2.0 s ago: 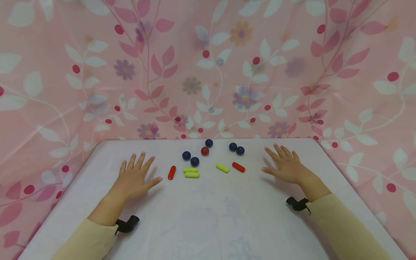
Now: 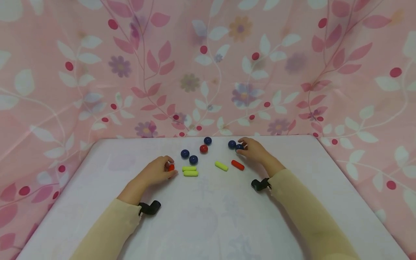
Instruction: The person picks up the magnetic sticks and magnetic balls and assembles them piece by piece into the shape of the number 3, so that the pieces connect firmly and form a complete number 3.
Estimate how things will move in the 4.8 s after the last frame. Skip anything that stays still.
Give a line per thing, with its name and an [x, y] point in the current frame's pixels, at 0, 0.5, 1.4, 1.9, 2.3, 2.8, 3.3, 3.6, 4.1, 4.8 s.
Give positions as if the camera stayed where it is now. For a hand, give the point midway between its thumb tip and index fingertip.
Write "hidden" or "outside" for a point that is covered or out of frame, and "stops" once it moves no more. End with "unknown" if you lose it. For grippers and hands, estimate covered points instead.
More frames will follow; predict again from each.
red magnetic stick: [171, 168] [170, 169] [170, 170] [175, 175] [182, 178] [195, 185] [206, 190] [210, 191] [216, 191] [218, 193]
dark blue magnetic ball: [239, 148] [239, 148] [245, 152] [244, 160] [245, 168] [240, 177] [234, 183] [231, 187] [230, 189] [228, 193]
left hand: [173, 169] [171, 170] [172, 172] [177, 177] [183, 181] [196, 187] [206, 193] [211, 194] [218, 194] [220, 195]
right hand: [236, 147] [237, 148] [242, 154] [242, 162] [242, 170] [237, 179] [231, 185] [229, 187] [227, 190] [225, 191]

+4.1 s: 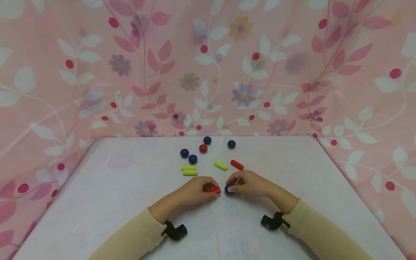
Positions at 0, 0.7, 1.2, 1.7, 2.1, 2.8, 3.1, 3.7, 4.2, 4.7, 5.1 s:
left hand: [217, 193] [219, 194] [214, 194] [215, 194] [215, 194] [207, 184] [198, 171] [182, 150] stops

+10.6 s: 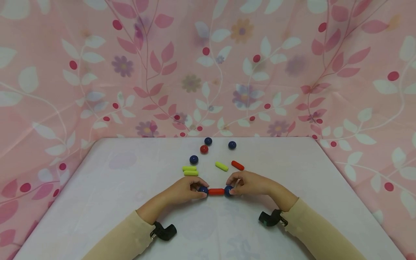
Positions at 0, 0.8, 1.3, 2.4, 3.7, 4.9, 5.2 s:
red magnetic stick: [238, 165] [238, 165] [237, 165] [236, 164] [236, 171] [231, 177] [230, 178]
left hand: [206, 193] [206, 193] [206, 192] [207, 193] [210, 192] [217, 192] [217, 192]
right hand: [227, 191] [238, 168] [236, 164] [233, 166] [232, 171] [228, 177] [228, 179]

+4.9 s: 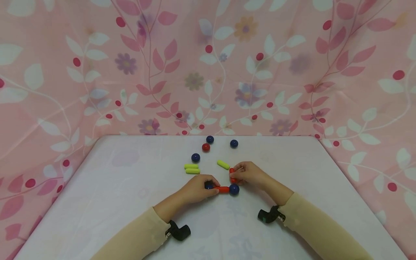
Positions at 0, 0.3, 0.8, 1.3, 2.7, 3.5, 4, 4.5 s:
dark blue magnetic ball: [234, 144] [234, 144] [234, 144] [234, 144] [234, 144] [232, 145] [234, 150] [235, 154]
right hand: [230, 175] [230, 177] [232, 176] [239, 165] [236, 141] [231, 143] [232, 148] [233, 154]

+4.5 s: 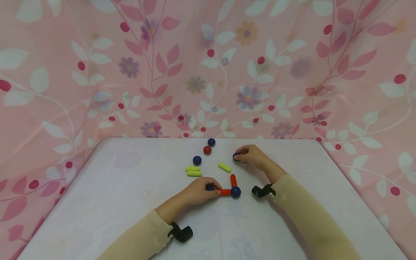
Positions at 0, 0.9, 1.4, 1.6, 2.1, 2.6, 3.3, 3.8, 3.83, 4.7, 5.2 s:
dark blue magnetic ball: [236, 157] [235, 165] [234, 165] [233, 166] [232, 168] stops
right hand: [234, 156] [232, 164] [232, 165] [231, 165] [229, 167] [230, 168] [230, 168] [230, 169] [230, 168] [237, 174] [235, 179]

